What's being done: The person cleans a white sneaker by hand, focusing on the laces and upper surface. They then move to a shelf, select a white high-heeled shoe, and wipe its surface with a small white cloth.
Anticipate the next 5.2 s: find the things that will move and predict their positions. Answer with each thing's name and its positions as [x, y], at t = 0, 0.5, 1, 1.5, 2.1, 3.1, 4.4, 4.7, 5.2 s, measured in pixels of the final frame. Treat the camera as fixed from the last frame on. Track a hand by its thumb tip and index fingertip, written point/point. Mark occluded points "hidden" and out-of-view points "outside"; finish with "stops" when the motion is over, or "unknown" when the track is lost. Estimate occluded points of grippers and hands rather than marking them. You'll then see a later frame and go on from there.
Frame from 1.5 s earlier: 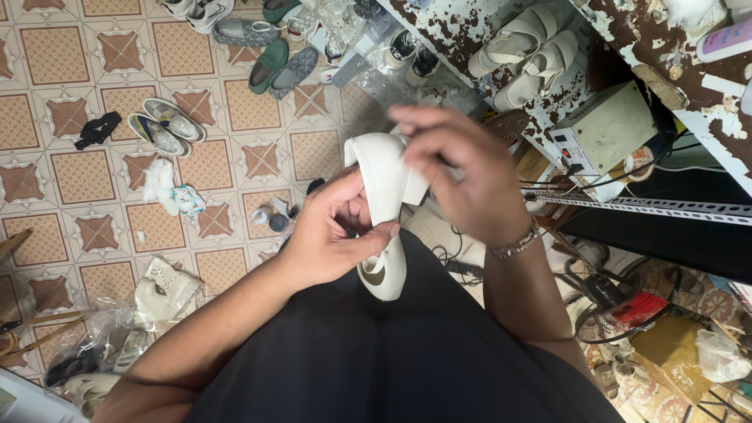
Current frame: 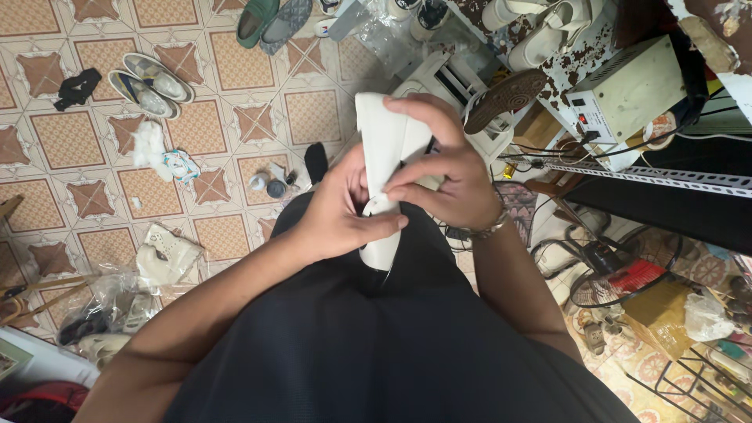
white high-heeled shoe: [382, 174] [395, 170] [407, 176] [413, 183] [411, 183] [421, 193] [417, 190] [406, 183] [407, 187]
small white cloth wad: [382, 196] [385, 195] [410, 154] [403, 170] [397, 200] hidden [468, 129] [427, 222] [495, 150]
left hand: [403, 224]/[402, 144] [408, 227]/[418, 160] [422, 233]/[433, 177] [427, 233]/[434, 183] [423, 237]/[437, 181] [428, 248]/[443, 194] [423, 246]/[437, 179] [416, 242]/[428, 169] [416, 244]/[430, 173]
right hand: [394, 190]/[397, 179] [395, 184]/[399, 176] [409, 162]/[416, 153] [407, 175]/[421, 161] [413, 196]/[417, 186] [450, 141]/[455, 136] [466, 132]/[471, 128] [429, 209]/[443, 215] [497, 160]/[503, 150]

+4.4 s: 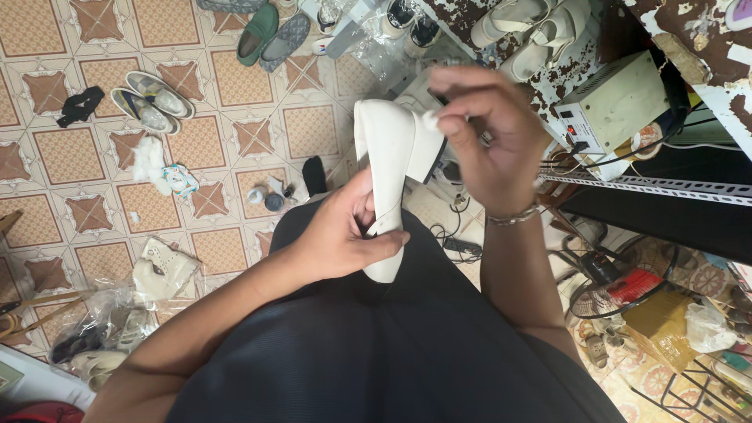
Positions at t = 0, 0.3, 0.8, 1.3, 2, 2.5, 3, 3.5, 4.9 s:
white high-heeled shoe: [389, 186] [377, 180] [379, 184] [384, 187] [364, 184] [368, 183] [354, 178] [358, 183] [344, 184]
small white cloth wad: [430, 120] [402, 217] [461, 137] [394, 115] hidden hidden hidden [367, 216] [359, 270]
left hand: [402, 241]/[408, 173] [395, 238]/[398, 164] [395, 241]/[400, 167] [397, 250]/[407, 188] [386, 243]/[386, 163] [384, 243]/[388, 170] [372, 243]/[374, 156] [350, 188]/[369, 147] [348, 197]/[349, 149]
right hand: [428, 122]/[434, 118] [403, 204]/[418, 208] [464, 147]/[468, 137] [398, 124]/[404, 113] [370, 158]/[376, 154] [376, 152]/[375, 157] [371, 192]/[373, 195] [369, 223]/[375, 216] [370, 262]/[376, 257]

